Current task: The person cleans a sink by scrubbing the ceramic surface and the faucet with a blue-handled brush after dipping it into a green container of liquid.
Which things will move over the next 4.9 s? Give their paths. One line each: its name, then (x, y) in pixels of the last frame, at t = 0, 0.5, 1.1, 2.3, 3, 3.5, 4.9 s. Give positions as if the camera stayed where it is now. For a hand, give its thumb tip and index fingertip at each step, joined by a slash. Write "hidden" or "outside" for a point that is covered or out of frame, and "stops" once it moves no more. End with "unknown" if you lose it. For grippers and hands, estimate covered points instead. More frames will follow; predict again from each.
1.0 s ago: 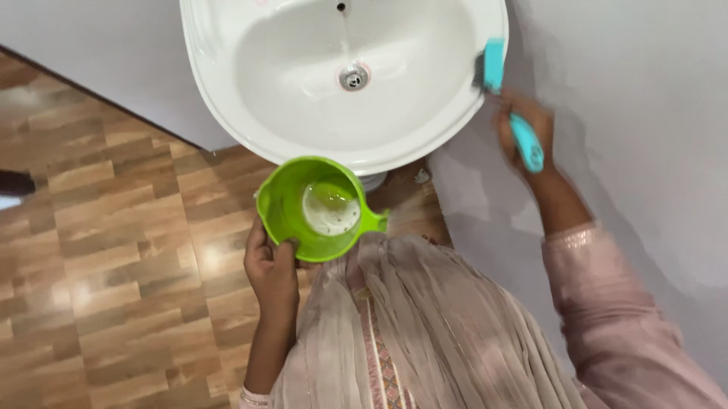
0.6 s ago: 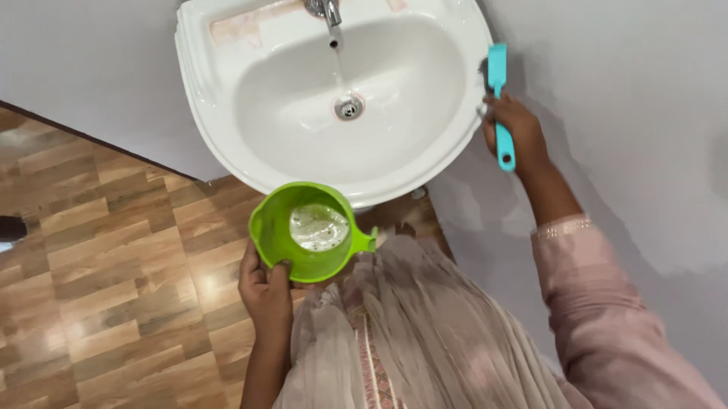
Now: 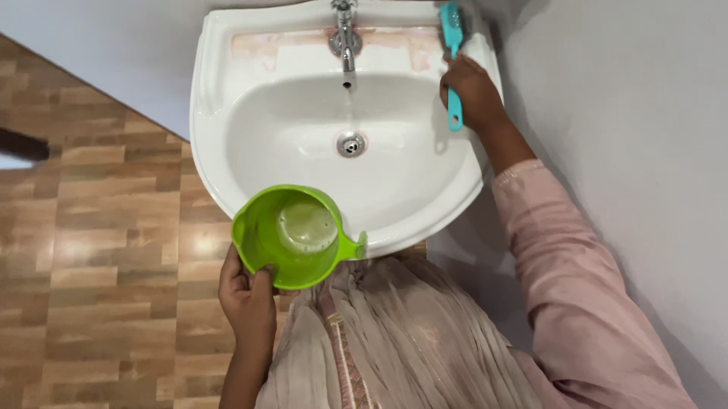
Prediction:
green plastic mug: (290, 236) (272, 284) (225, 271) (189, 258) (190, 219) (213, 220) (229, 227)
blue-handled scrub brush: (454, 66) (427, 76) (446, 127) (338, 158) (315, 198) (316, 207) (352, 199)
left hand: (263, 267)/(243, 231) (251, 316)/(228, 283) (202, 299)/(187, 266) (170, 292)/(148, 263) (157, 246)/(139, 204) (173, 237)/(163, 194) (197, 251)/(184, 211)
right hand: (446, 94)/(450, 95) (422, 80)/(420, 82) (435, 148)/(435, 142) (329, 171)/(334, 166) (319, 204)/(316, 199) (313, 228)/(314, 218) (345, 225)/(344, 207)

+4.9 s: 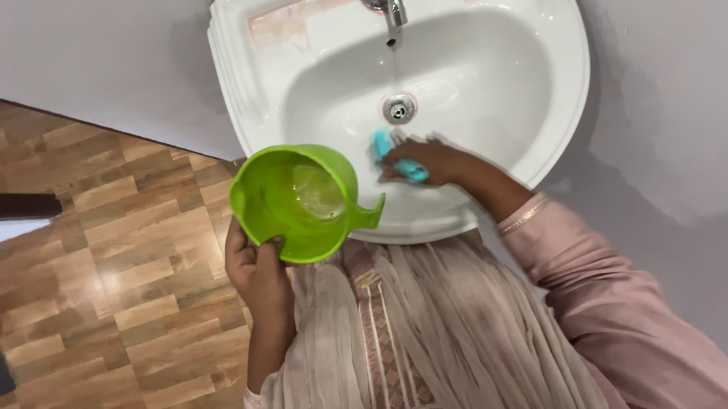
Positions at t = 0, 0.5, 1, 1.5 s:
green plastic mug: (296, 203) (239, 158) (203, 149) (216, 146)
blue-handled scrub brush: (398, 158) (384, 160) (355, 136) (378, 62)
left hand: (272, 235)/(247, 198) (210, 193)/(191, 150) (176, 180)/(156, 135) (187, 176)/(166, 134)
right hand: (398, 185)/(391, 169) (377, 174)/(376, 164) (335, 141)/(347, 144) (378, 47)/(367, 57)

